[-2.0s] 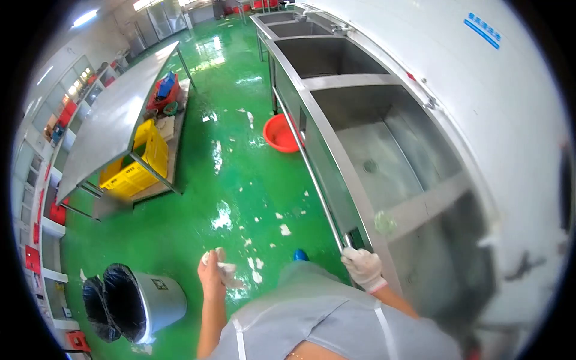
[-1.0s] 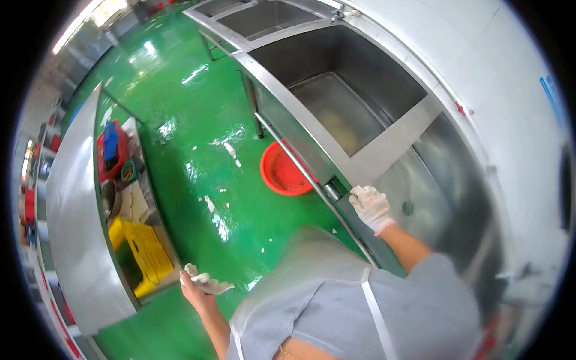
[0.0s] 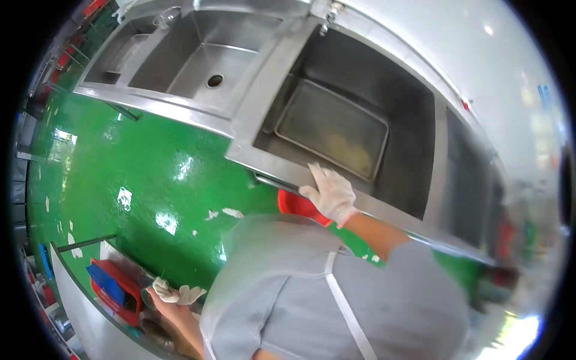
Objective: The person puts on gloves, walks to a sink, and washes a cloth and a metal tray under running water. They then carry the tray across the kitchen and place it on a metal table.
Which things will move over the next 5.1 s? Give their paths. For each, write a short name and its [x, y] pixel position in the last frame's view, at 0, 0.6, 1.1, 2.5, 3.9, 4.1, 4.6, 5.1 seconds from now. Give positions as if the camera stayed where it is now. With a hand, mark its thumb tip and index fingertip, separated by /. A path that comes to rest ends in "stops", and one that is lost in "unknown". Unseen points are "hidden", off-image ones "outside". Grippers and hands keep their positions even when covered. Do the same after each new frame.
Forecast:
crumpled white cotton gloves: [176, 292] [107, 183] [126, 99] [202, 38] [222, 38] [209, 37] [220, 41] [212, 47]
metal tap lever: [328, 18] [331, 18] [339, 28] hidden hidden hidden hidden [325, 10]
left hand: [148, 288]/[157, 281] [86, 169]/[96, 168] [119, 85]/[129, 86] [209, 43]/[213, 44] [222, 41]/[228, 42] [215, 37]/[220, 36] [216, 38]/[220, 38] [211, 39]/[218, 41]
right hand: [305, 189]/[315, 166] [318, 3]/[328, 13] [323, 17]/[332, 19] [189, 23]/[195, 26] [216, 32]/[216, 37] [202, 31]/[205, 32] [221, 34]/[225, 38] [234, 42]/[238, 40]

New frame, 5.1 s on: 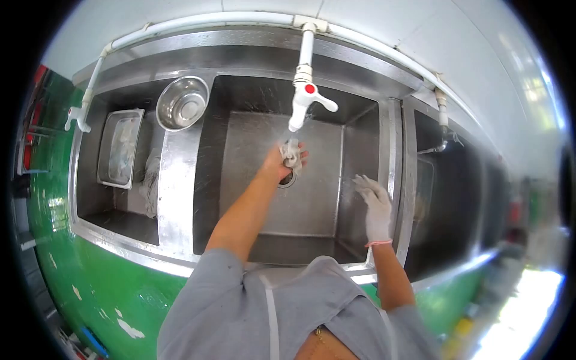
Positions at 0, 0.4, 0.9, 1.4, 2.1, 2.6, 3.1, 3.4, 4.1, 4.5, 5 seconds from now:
crumpled white cotton gloves: [291, 154] [280, 137] [285, 145] [341, 239] [304, 269] [323, 262] [305, 270] [273, 253] [284, 261] [305, 264] [323, 297]
left hand: [282, 138]/[294, 141] [268, 123]/[276, 121] [266, 132]/[285, 135] [350, 236]/[338, 232] [295, 244]/[289, 232] [330, 271]/[322, 259] [280, 274]/[294, 248] [278, 226]/[298, 216] [268, 255]/[279, 252] [276, 245]/[277, 238] [258, 298]/[266, 278]
right hand: [367, 191]/[365, 180] [384, 218]/[383, 206] [367, 229]/[359, 217] [340, 230]/[320, 230] [308, 297]/[291, 288] [321, 245]/[298, 237] [315, 254]/[310, 269] [294, 274]/[273, 272] [305, 264]/[298, 249] [320, 279]/[308, 265] [358, 281]/[337, 281]

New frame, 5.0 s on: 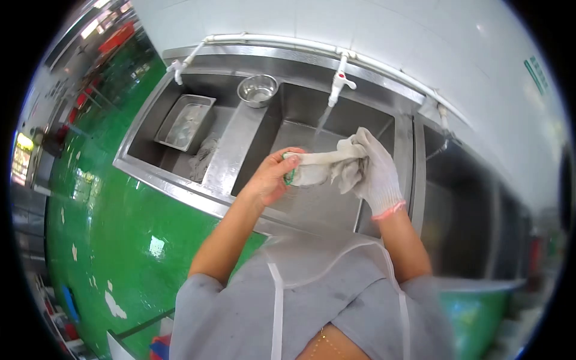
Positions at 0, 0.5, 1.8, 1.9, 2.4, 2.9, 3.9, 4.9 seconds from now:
crumpled white cotton gloves: [342, 164] [318, 176] [330, 172] [325, 162] [332, 184] [306, 177] hidden hidden
left hand: [296, 154]/[304, 152] [311, 157]/[316, 162] [323, 143]/[317, 152] [320, 142]/[317, 154] [331, 165]/[328, 169] [318, 168]/[321, 169] [314, 165]/[313, 165] [327, 160]/[336, 161]
right hand: [363, 133]/[351, 140] [320, 159]/[315, 163] [341, 137]/[342, 142] [330, 150]/[332, 155] [326, 163]/[330, 163] [318, 172]/[321, 177] [312, 199]/[315, 202] [305, 197]/[305, 196]

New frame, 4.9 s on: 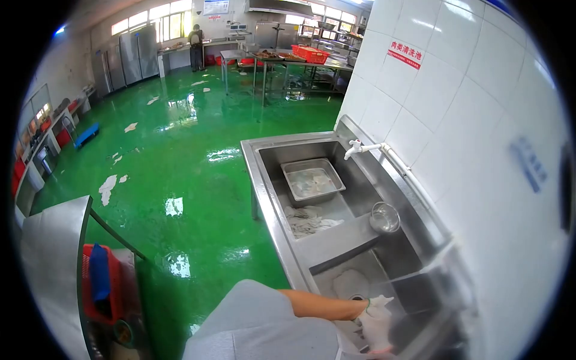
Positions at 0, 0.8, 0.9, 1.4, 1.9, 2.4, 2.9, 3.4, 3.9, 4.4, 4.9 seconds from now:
crumpled white cotton gloves: hidden hidden [356, 337] [360, 337] [372, 315] [366, 317] [359, 323] [353, 329] [368, 313] [360, 308] [371, 310]
left hand: [390, 304]/[393, 308] [379, 313]/[389, 318] [381, 310]/[389, 315] [401, 300]/[408, 315] [388, 292]/[384, 299] [380, 293]/[375, 296] [377, 298]/[371, 298] [381, 296]/[382, 304] [380, 243]/[410, 244] [396, 237]/[427, 240] [413, 229]/[445, 231]
right hand: [361, 316]/[360, 316] [355, 325]/[357, 325] [353, 324]/[355, 324] [356, 325]/[358, 324] [375, 306]/[376, 306] [370, 303]/[373, 305] [367, 311]/[367, 312] [356, 310]/[354, 310] [373, 302]/[369, 306] [360, 309]/[366, 311] [368, 308]/[366, 300]

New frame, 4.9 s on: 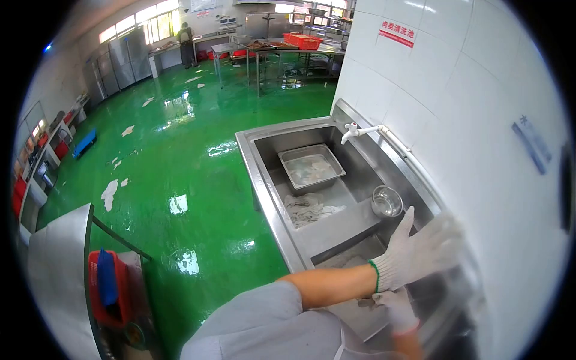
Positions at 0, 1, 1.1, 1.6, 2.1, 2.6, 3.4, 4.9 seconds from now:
crumpled white cotton gloves: [373, 301] [408, 254] [408, 253] [405, 262] [381, 291] [382, 354] [406, 342] [345, 309]
left hand: [414, 214]/[448, 216] [369, 243]/[374, 250] [378, 241]/[381, 248] [411, 253]/[411, 261] [453, 249]/[460, 243] [449, 259]/[445, 259] [355, 285]/[360, 276] [327, 214]/[324, 199]
right hand: [370, 299]/[368, 291] [420, 256]/[416, 252] [419, 255]/[417, 252] [407, 254]/[404, 259] [379, 291]/[377, 293] [391, 349]/[385, 348] [415, 330]/[410, 337] [339, 307]/[341, 305]

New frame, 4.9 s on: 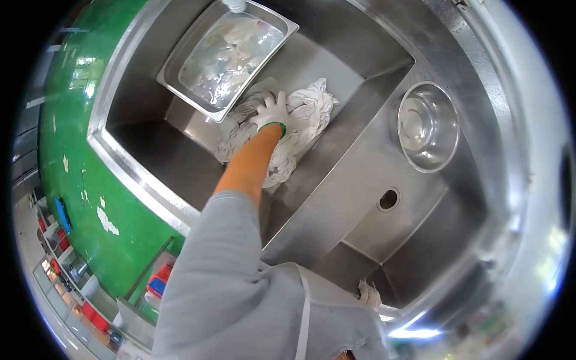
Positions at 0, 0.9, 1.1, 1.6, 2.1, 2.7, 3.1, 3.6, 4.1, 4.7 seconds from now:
crumpled white cotton gloves: [367, 292] [367, 290] [366, 291] [365, 292] [361, 292] [365, 292] [366, 291] [493, 287] [486, 266] [486, 266]
white tap handle with red dot: [504, 266] [504, 266] [504, 266] [504, 266] [504, 266] [504, 266] [504, 266] [504, 266] [497, 255] [502, 255]
rectangular metal tray: [228, 58] [228, 58] [228, 58] [224, 55] [222, 84] [214, 91] stops
pile of white cloths: [284, 133] [271, 153] [272, 154] [268, 150] [268, 150] [268, 150] [268, 150] [268, 150] [268, 150] hidden
round metal sink stopper: hidden hidden hidden [283, 8] [283, 8] [271, 25] [301, 45] [344, 163] [442, 268] [454, 239]
left hand: [298, 127]/[279, 94] [274, 111]/[271, 90] [270, 124]/[267, 110] [237, 97]/[234, 96] [229, 135]/[223, 130] [283, 31]/[265, 17] [299, 53]/[295, 43] [315, 115]/[327, 103] [429, 227]/[429, 226] [440, 206]/[443, 212]
right hand: [360, 290]/[362, 284] [361, 287]/[360, 284] [359, 288]/[361, 283] [358, 289]/[360, 284] [353, 292]/[354, 289] [359, 289]/[360, 288] [359, 291]/[361, 289] [503, 289]/[506, 277] [489, 257]/[493, 246] [504, 263]/[496, 248]

